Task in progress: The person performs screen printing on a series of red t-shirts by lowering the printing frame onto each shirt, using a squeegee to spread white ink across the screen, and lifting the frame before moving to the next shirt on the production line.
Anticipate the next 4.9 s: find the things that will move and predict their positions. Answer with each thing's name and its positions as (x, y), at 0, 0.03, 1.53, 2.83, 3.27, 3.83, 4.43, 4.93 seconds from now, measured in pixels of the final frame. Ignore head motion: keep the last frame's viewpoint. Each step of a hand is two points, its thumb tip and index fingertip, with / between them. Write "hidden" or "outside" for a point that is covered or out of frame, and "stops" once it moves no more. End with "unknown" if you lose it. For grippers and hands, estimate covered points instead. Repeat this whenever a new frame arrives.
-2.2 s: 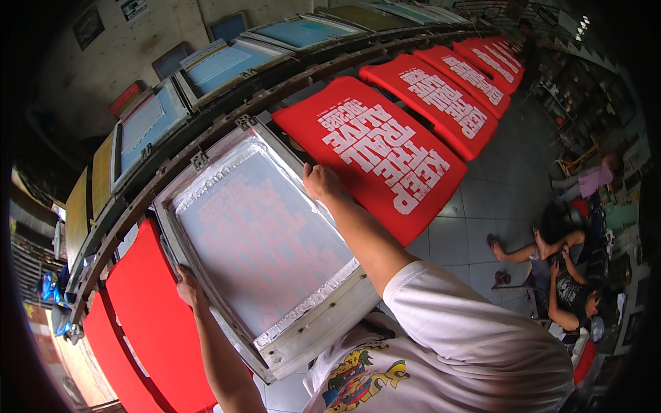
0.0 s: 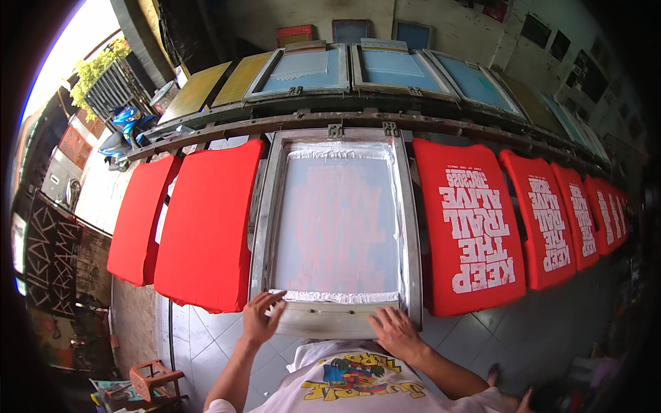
wide metal squeegee: (335, 319) (334, 318) (341, 167) (341, 213) (338, 142) (334, 320) (335, 325) (340, 164)
left hand: (283, 301)/(284, 293) (291, 309)/(287, 295) (303, 168)/(296, 160) (290, 213)/(297, 202) (304, 147)/(297, 137) (285, 321)/(289, 308) (288, 327)/(291, 314) (304, 163)/(297, 157)
right hand: (376, 331)/(375, 319) (378, 329)/(376, 318) (379, 166)/(381, 160) (386, 207)/(380, 203) (374, 147)/(377, 138) (392, 314)/(389, 313) (391, 319)/(387, 315) (382, 160)/(381, 156)

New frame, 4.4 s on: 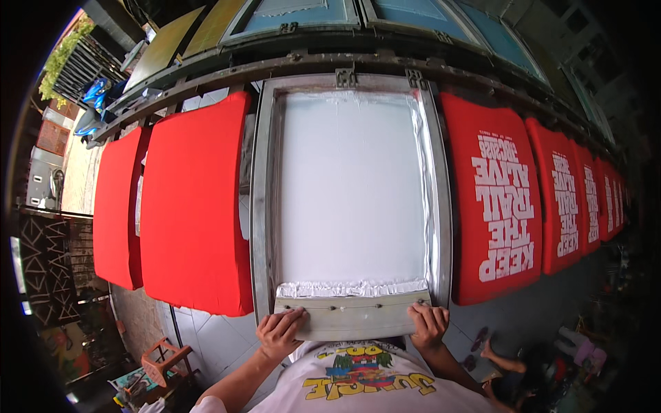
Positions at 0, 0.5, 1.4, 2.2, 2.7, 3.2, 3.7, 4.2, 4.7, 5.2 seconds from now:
metal screen printing frame: (352, 198) (352, 198) (352, 198) (352, 198) (352, 198) (352, 198) (350, 203) (351, 204) (282, 211) (194, 219)
wide metal squeegee: (353, 317) (352, 118) (352, 330) (345, 86) (352, 314) (351, 317) (351, 317) (355, 326) (294, 338) (186, 316)
left hand: (302, 326)/(305, 314) (307, 118)/(297, 111) (297, 341)/(302, 327) (295, 97)/(290, 72) (292, 327)/(301, 314) (276, 322)/(257, 308) (248, 299)/(254, 300) (248, 273)/(257, 278) (195, 296)/(209, 300) (135, 273)/(143, 270)
right hand: (417, 313)/(412, 309) (407, 118)/(406, 112) (417, 327)/(412, 321) (396, 94)/(398, 70) (420, 319)/(410, 309) (424, 332)/(437, 309) (449, 284)/(448, 296) (464, 251)/(453, 271) (412, 264)/(411, 268) (267, 269)/(278, 272)

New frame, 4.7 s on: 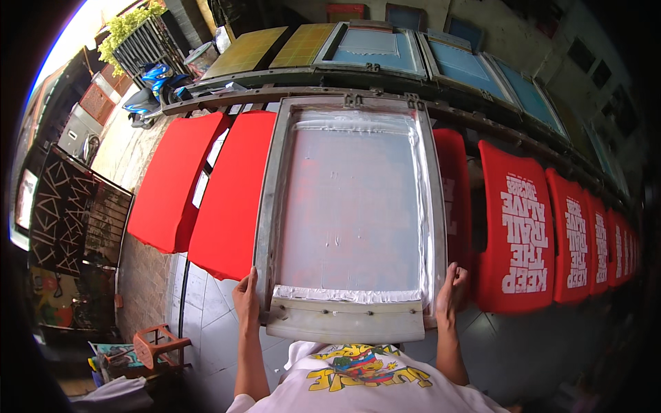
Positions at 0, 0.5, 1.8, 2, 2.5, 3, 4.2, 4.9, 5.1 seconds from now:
metal screen printing frame: (351, 212) (261, 204) (266, 195) (273, 197) stops
wide metal squeegee: (345, 320) (231, 288) (232, 275) (228, 273) (225, 264) (230, 260) (269, 152) (221, 278) (226, 274)
left hand: (251, 269)/(261, 278) (182, 238)/(188, 240) (197, 235)/(198, 231) (194, 232)/(196, 230) (164, 219)/(176, 211) (204, 257)/(206, 247) (241, 150)/(240, 143) (195, 282)/(201, 267) (201, 283)/(205, 266)
right hand: (454, 265)/(450, 274) (335, 252)/(338, 262) (294, 258)/(321, 245) (242, 302)/(256, 281) (260, 278)/(259, 270) (279, 276)/(277, 269) (312, 157)/(312, 152) (277, 299)/(276, 293) (278, 294)/(279, 290)

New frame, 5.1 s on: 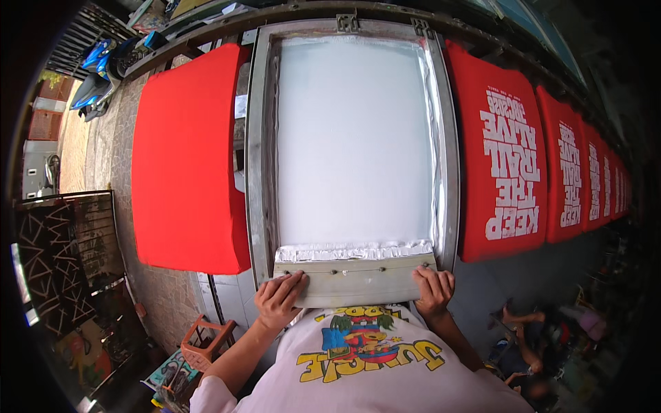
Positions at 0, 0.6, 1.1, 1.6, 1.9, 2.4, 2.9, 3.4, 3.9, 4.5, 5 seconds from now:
wide metal squeegee: (354, 281) (354, 95) (360, 113) (352, 292) (354, 269) (353, 150) (346, 34) (355, 271) (356, 290) (355, 248) (357, 266)
left hand: (301, 298)/(303, 277) (293, 103)/(299, 88) (291, 124)/(279, 110) (297, 305)/(302, 285) (296, 285)/(302, 265) (287, 163)/(299, 144) (294, 50)/(284, 36) (292, 278)/(299, 262) (301, 303)/(304, 286) (298, 274)/(300, 251) (286, 276)/(298, 260)
right hand: (419, 277)/(417, 272) (419, 101)/(414, 95) (427, 136)/(430, 120) (424, 289)/(417, 281) (418, 269)/(415, 263) (425, 154)/(419, 147) (401, 52)/(402, 36) (430, 262)/(424, 256) (421, 288)/(417, 281) (427, 253)/(424, 246) (431, 254)/(426, 255)

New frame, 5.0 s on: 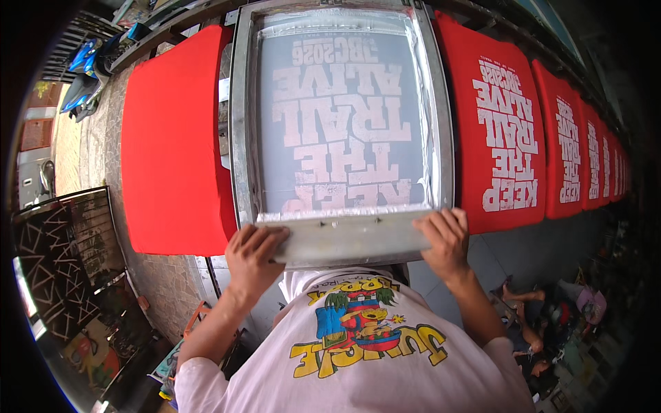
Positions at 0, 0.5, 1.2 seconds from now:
wide metal squeegee: (347, 239) (347, 228) (335, 8)
left hand: (276, 252)/(287, 234) (288, 243)/(291, 223) (282, 22)/(271, 10)
right hand: (426, 225)/(420, 226) (418, 226)/(413, 216) (391, 22)/(394, 4)

